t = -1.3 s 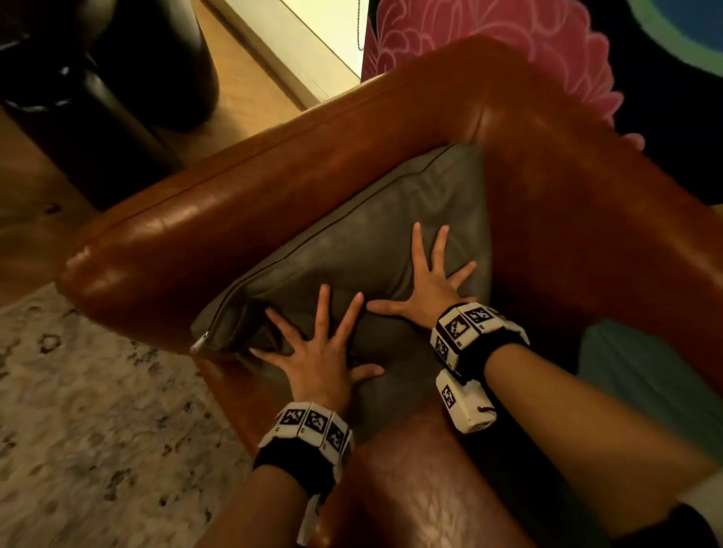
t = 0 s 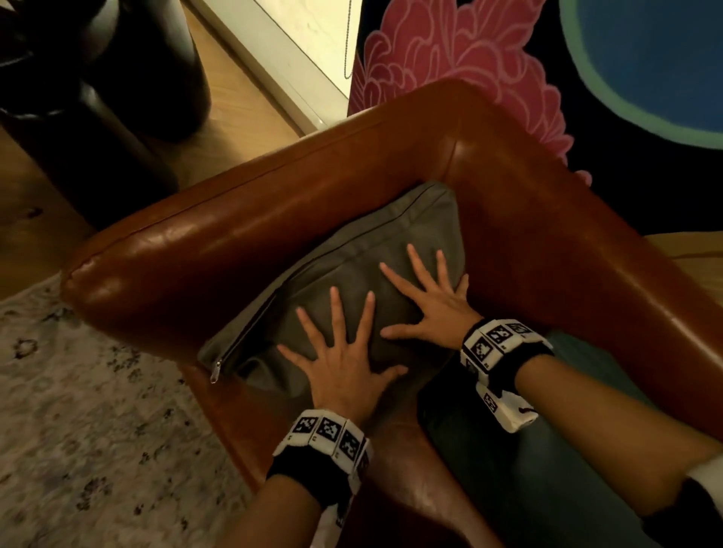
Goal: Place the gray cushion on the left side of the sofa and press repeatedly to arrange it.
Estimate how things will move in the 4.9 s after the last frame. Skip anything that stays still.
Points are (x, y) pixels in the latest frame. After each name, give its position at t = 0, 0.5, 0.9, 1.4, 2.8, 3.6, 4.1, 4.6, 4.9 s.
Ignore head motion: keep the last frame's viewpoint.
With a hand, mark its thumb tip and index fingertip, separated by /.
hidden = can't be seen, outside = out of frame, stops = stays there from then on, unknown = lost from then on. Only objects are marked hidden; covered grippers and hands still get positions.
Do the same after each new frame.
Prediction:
gray cushion: (350, 299) (346, 300) (367, 326) (371, 344) (359, 364) (371, 363) (378, 353) (358, 346) (351, 345)
left hand: (410, 362)/(367, 293) (391, 331)/(345, 268) (229, 323)/(192, 350) (214, 347)/(202, 368) (259, 443)/(233, 413) (197, 394)/(215, 413) (200, 399)/(228, 423) (205, 365)/(214, 383) (187, 390)/(197, 402)
right hand: (381, 333)/(383, 264) (353, 302)/(349, 251) (432, 190)/(434, 211) (455, 229)/(456, 236) (459, 293)/(455, 251) (465, 241)/(466, 244) (251, 429)/(228, 388) (332, 297)/(326, 264) (344, 320)/(320, 288)

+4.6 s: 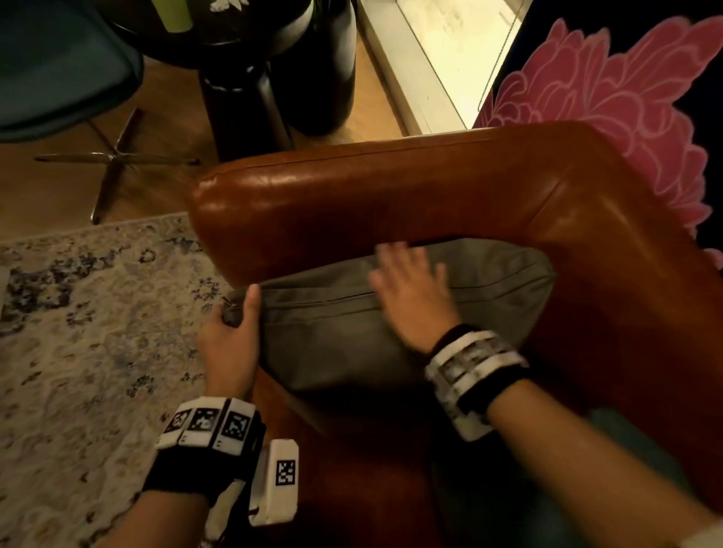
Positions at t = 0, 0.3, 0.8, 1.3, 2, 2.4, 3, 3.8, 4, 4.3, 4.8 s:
gray cushion: (384, 328) (378, 326) (382, 327) (380, 349) (386, 328) (378, 320) (381, 323) (383, 324) stops
left hand: (253, 284)/(254, 306) (233, 302)/(236, 317) (217, 304)/(230, 327) (242, 367)/(243, 359) (404, 381)/(394, 335) (323, 324)/(301, 282) (249, 284)/(208, 279) (214, 294)/(239, 309) (234, 303)/(253, 334) (246, 292)/(257, 323) (362, 316)/(353, 280)
right hand: (377, 274)/(384, 247) (379, 294)/(370, 267) (505, 229)/(513, 237) (522, 295)/(512, 289) (410, 380)/(406, 327) (496, 276)/(502, 247) (479, 253)/(532, 232) (536, 247)/(521, 257) (514, 265)/(503, 292) (518, 255)/(510, 279) (363, 316)/(357, 286)

